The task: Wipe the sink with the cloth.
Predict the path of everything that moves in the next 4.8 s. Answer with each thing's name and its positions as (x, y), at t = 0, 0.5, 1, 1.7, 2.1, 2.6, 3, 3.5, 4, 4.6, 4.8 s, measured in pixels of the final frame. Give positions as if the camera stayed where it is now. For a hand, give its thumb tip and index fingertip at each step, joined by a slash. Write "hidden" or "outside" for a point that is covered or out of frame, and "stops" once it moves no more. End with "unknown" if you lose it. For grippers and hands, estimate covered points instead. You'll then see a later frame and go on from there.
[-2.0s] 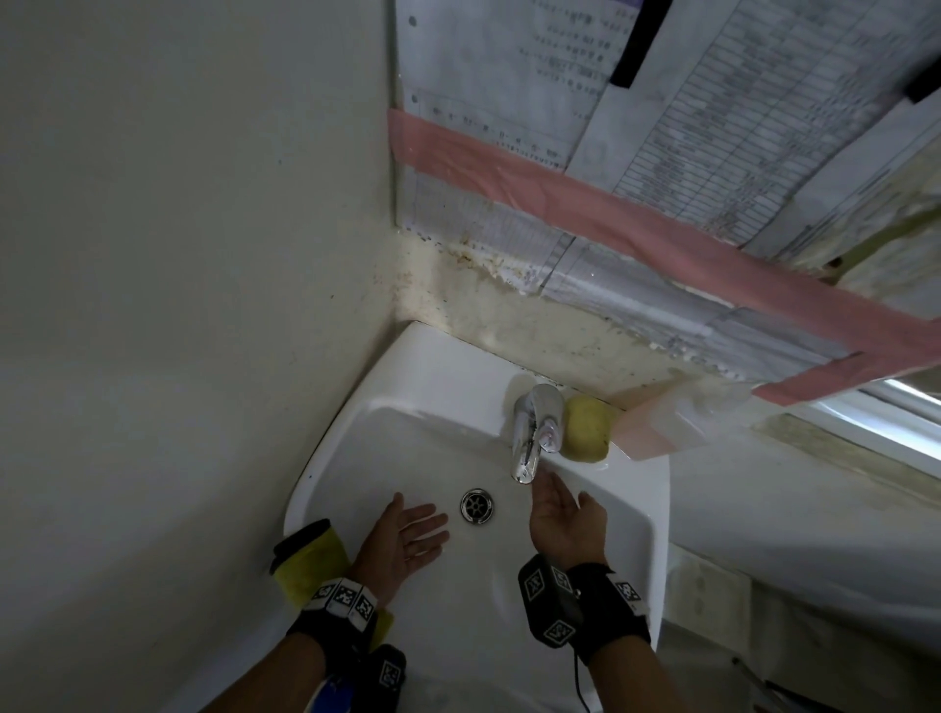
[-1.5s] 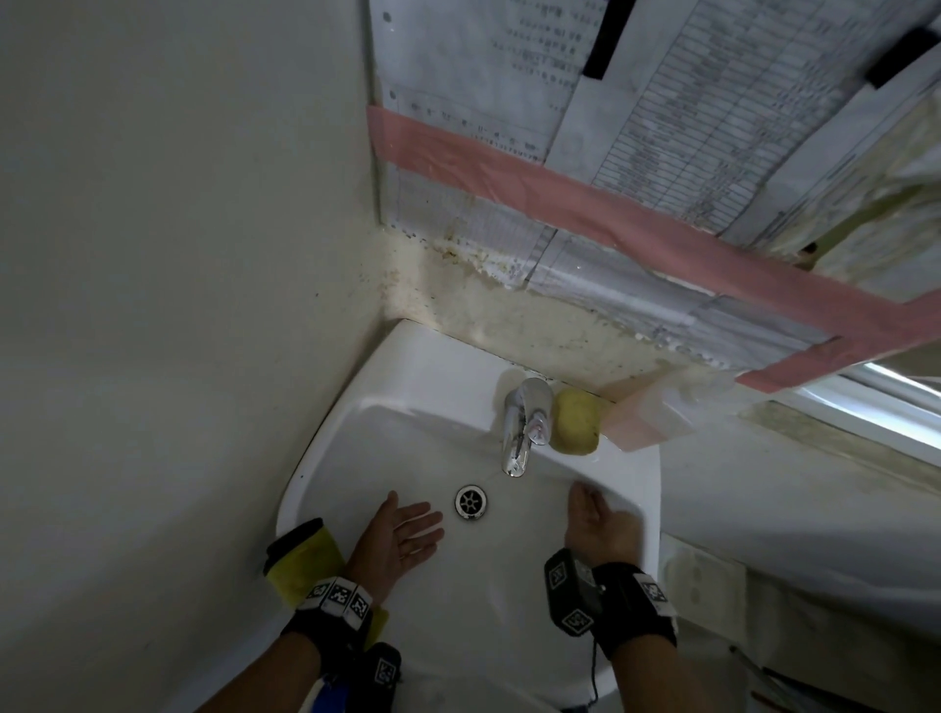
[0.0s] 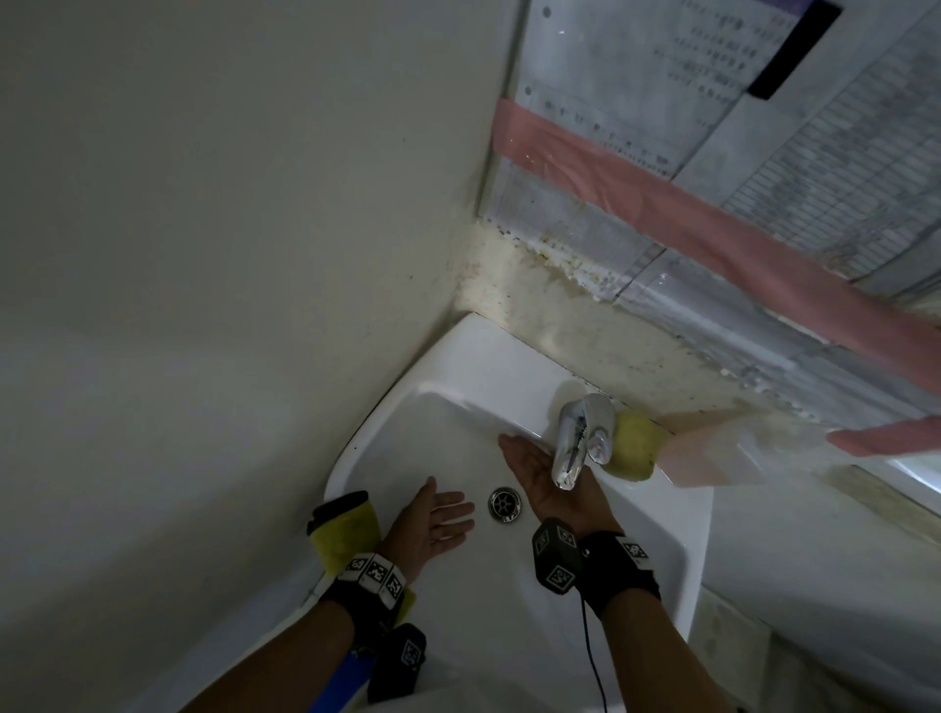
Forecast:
left hand: (437, 478)/(464, 501) (437, 480)/(464, 503) (437, 479)/(464, 504) (439, 481)/(464, 505) (441, 482)/(467, 507) (443, 484)/(467, 509) (442, 482)/(467, 507) (452, 470)/(475, 490) (550, 466)/(553, 424) (597, 502)/(608, 439) (592, 514)/(603, 445)

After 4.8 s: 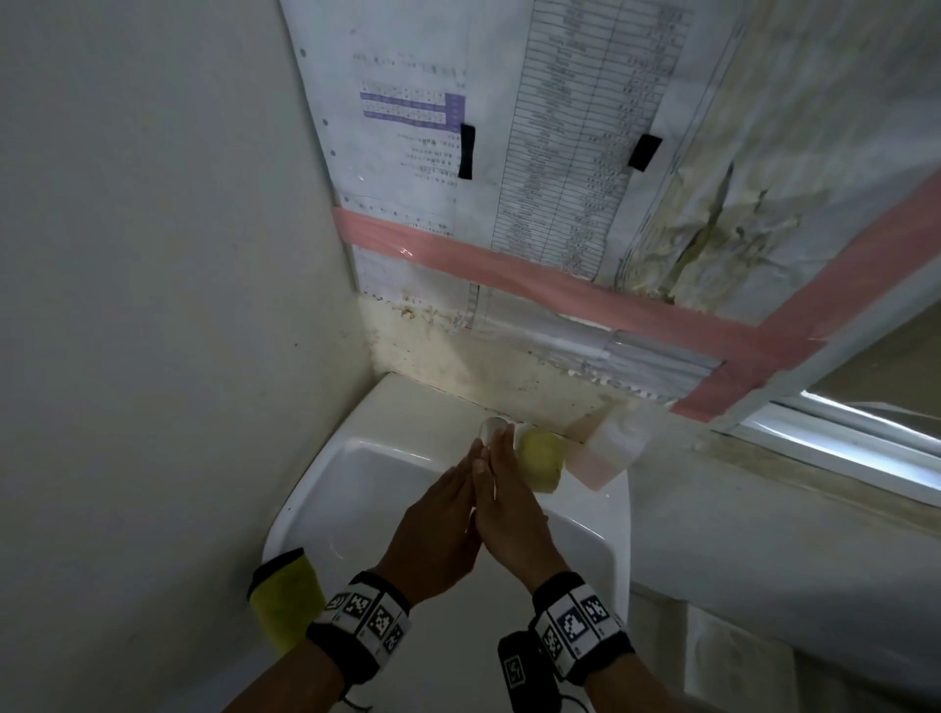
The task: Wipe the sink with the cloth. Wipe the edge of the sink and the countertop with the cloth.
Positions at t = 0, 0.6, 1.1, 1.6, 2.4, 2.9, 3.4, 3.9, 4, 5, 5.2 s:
yellow cloth with black trim: (287, 598) (287, 598) (287, 598) (287, 598) (302, 592) (315, 581) (399, 509) (409, 489) (410, 491) (387, 521) (392, 515)
left hand: (488, 517)/(484, 453) (456, 521)/(449, 493) (457, 537)/(451, 515) (452, 535)/(448, 525) (358, 631)/(300, 553) (345, 571)/(326, 550) (429, 533)/(388, 502) (419, 472)/(406, 481) (412, 461)/(398, 479) (393, 467)/(380, 492) (402, 468)/(393, 485)
right hand: (479, 461)/(500, 423) (507, 517)/(501, 522) (496, 527)/(491, 525) (495, 529)/(491, 528) (335, 608)/(338, 620) (348, 582)/(346, 567) (411, 498)/(405, 500) (416, 466)/(411, 459) (418, 454)/(416, 452) (395, 481)/(377, 486) (396, 481)/(377, 485)

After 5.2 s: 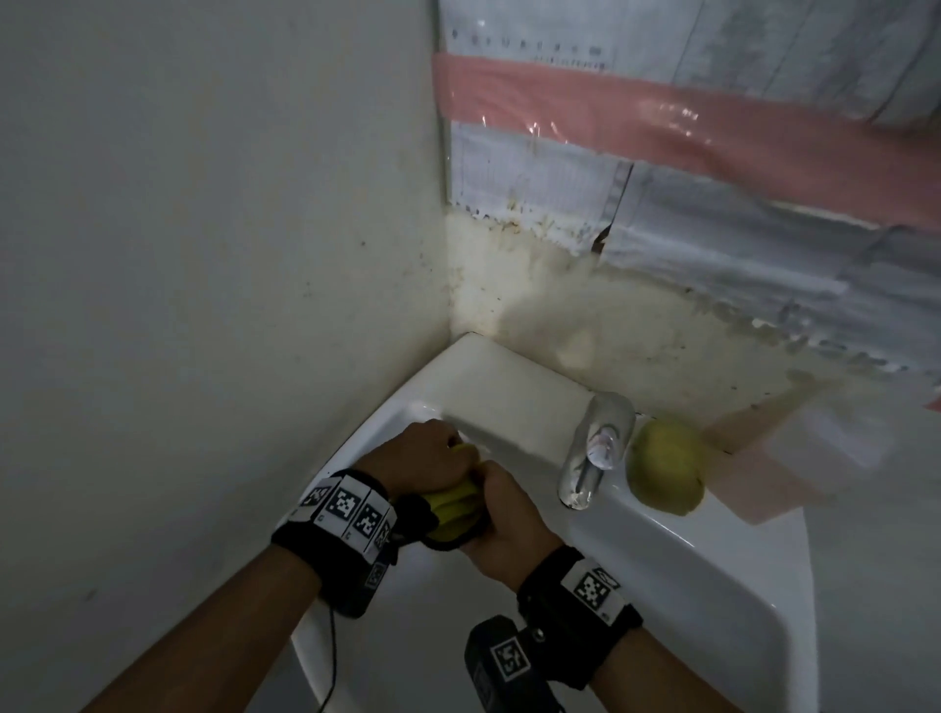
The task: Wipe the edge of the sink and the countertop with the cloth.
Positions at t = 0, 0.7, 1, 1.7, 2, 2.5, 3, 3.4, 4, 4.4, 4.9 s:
yellow cloth with black trim: (451, 509) (459, 513) (472, 577) (436, 649) (427, 643) (430, 654) (430, 689) outside outside outside (783, 670)
left hand: (474, 448)/(459, 467) (478, 457)/(454, 448) (490, 536)/(460, 499) (418, 580)/(434, 590) (425, 598)/(425, 619) (401, 576)/(438, 569) (398, 604)/(442, 590) (465, 690)/(498, 645) outside outside (533, 648)/(569, 648)
right hand: (464, 463)/(439, 465) (474, 476)/(450, 466) (489, 510)/(462, 506) (494, 593)/(464, 563) (471, 583)/(458, 551) (474, 589)/(458, 570) (462, 640)/(453, 607) (549, 697)/(546, 650) (859, 692)/(835, 642) (756, 696)/(803, 700) (752, 672)/(779, 599)

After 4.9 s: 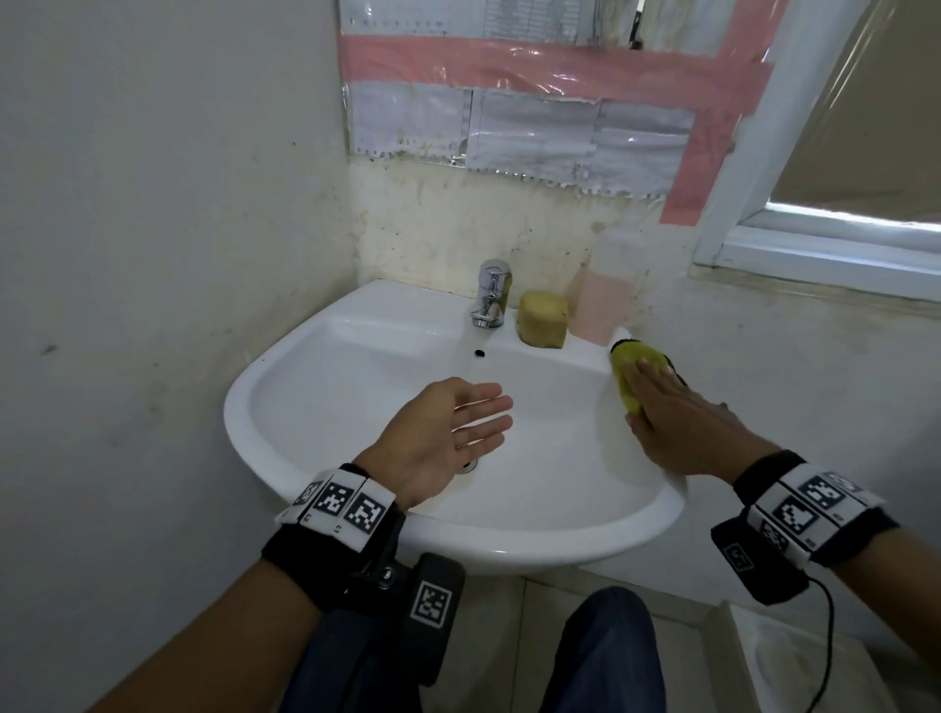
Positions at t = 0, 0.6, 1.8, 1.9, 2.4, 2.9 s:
yellow cloth with black trim: (637, 372) (640, 375) (632, 346) (631, 344) (632, 341) (651, 377)
left hand: (474, 393)/(501, 396) (445, 409)/(467, 401) (445, 409)/(470, 410) (446, 418)/(471, 417) (461, 385)/(489, 390) (518, 470)/(501, 486)
right hand: (629, 415)/(629, 365) (623, 421)/(630, 378) (618, 381)/(626, 347) (616, 378)/(623, 346) (612, 378)/(622, 347) (630, 416)/(639, 387)

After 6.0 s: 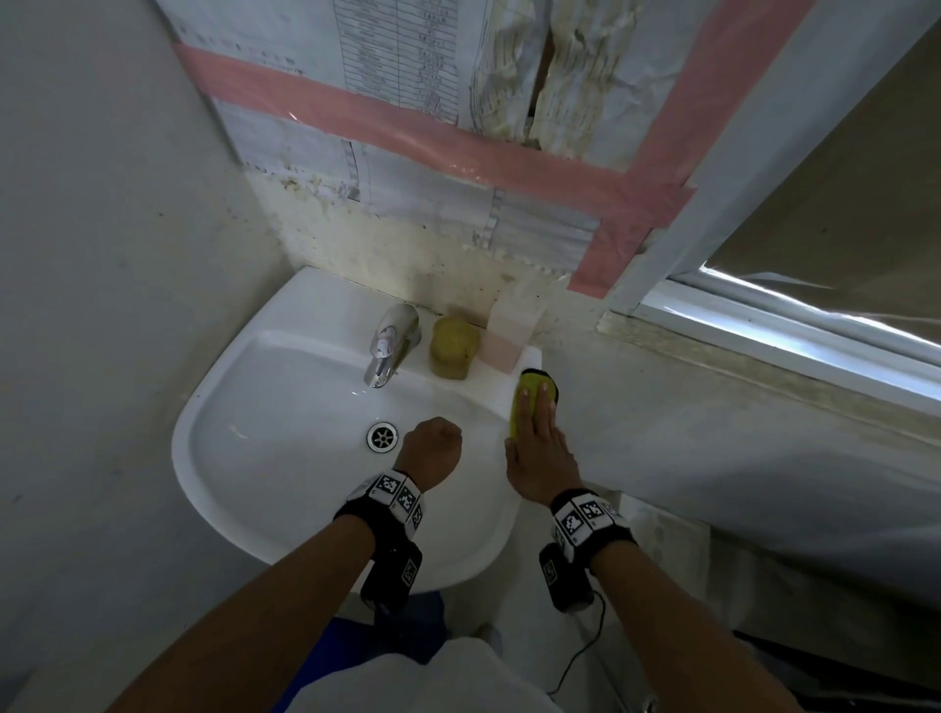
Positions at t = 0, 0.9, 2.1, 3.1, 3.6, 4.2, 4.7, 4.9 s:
yellow cloth with black trim: (534, 398) (532, 403) (498, 393) (512, 427) (514, 451) (514, 478) (517, 447) (511, 475)
left hand: (452, 435)/(455, 440) (454, 405)/(447, 361) (443, 409)/(441, 355) (443, 489)/(424, 459) (457, 523)/(440, 504) (441, 549)/(430, 535) (436, 570)/(423, 527) (408, 553)/(409, 518)
right hand: (510, 441)/(530, 393) (510, 444)/(529, 394) (472, 439)/(479, 387) (497, 483)/(497, 432) (490, 507)/(500, 452) (493, 534)/(505, 477) (486, 498)/(508, 449) (479, 525)/(503, 476)

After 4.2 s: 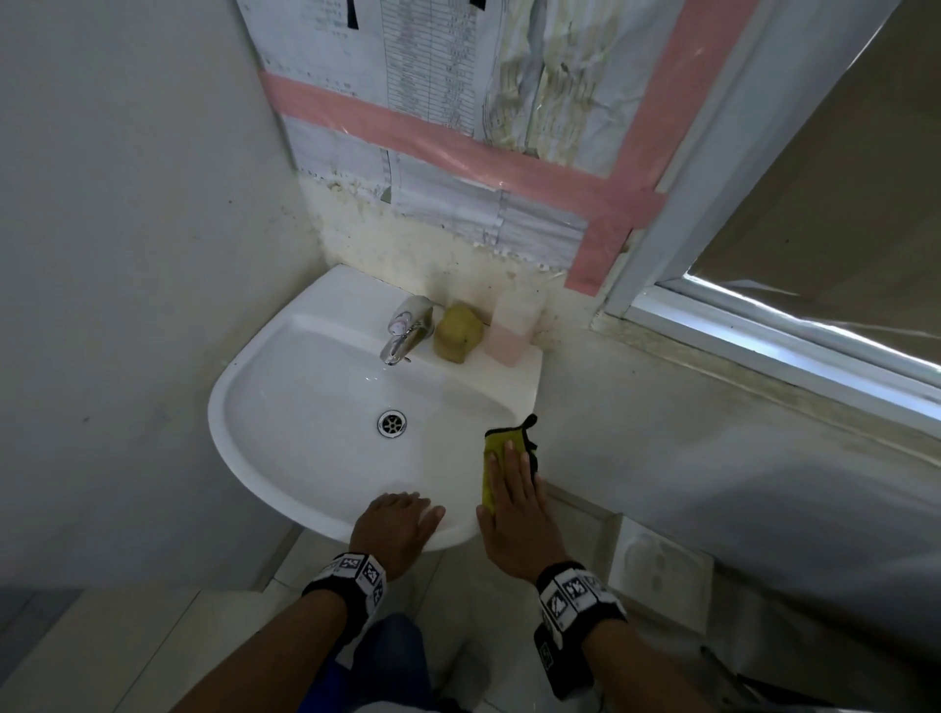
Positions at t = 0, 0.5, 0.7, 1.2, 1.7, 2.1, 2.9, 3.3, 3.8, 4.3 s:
yellow cloth with black trim: (507, 456) (512, 429) (505, 454) (510, 446) (512, 446) (509, 451) (514, 440) (509, 445) (489, 448) (475, 444)
left hand: (435, 510)/(427, 510) (429, 530)/(421, 499) (404, 508)/(409, 489) (365, 475)/(373, 465) stops
right hand: (484, 504)/(499, 455) (481, 472)/(504, 432) (472, 497)/(498, 454) (475, 484)/(504, 443) (473, 481)/(506, 442) (469, 490)/(502, 450) (476, 478)/(510, 440) (478, 493)/(500, 451) (488, 499)/(486, 466) (469, 477)/(462, 443)

